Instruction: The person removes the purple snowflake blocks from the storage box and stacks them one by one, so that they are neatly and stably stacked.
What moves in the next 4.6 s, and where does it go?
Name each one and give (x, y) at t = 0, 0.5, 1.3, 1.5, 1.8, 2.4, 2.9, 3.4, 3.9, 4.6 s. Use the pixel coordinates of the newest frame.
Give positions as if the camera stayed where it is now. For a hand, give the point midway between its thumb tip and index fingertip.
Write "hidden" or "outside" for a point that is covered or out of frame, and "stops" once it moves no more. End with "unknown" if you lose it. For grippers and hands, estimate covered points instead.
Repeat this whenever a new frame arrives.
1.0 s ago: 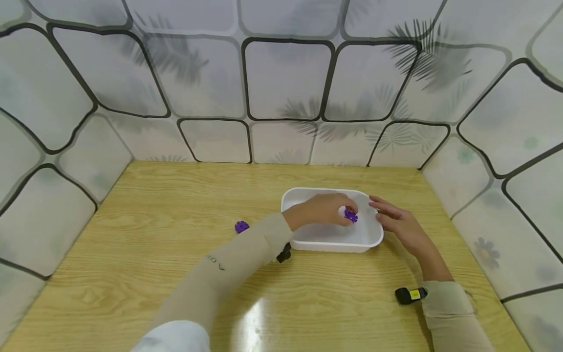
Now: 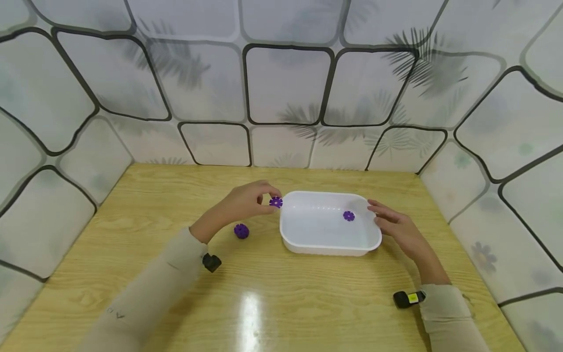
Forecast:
purple snowflake block: (276, 202) (249, 216) (239, 226) stops
left hand: (280, 204) (253, 218) (242, 227) (242, 228) (243, 230) (246, 228) (274, 210) (316, 202) (345, 209) (350, 217)

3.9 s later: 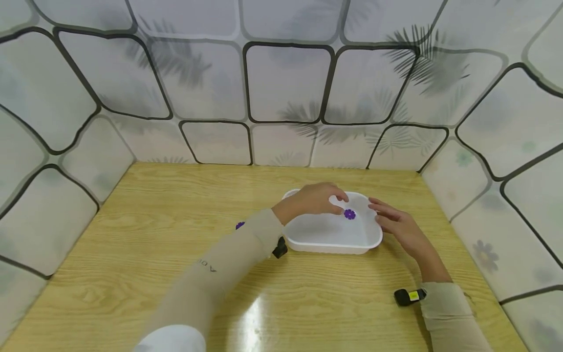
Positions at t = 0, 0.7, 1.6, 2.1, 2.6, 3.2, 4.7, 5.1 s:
purple snowflake block: (349, 214) (349, 214) (345, 223) (345, 222) (344, 223) (345, 224) (333, 211) (308, 207)
left hand: (345, 207) (351, 216) (345, 225) (344, 224) (344, 224) (344, 225) (334, 215) (310, 209)

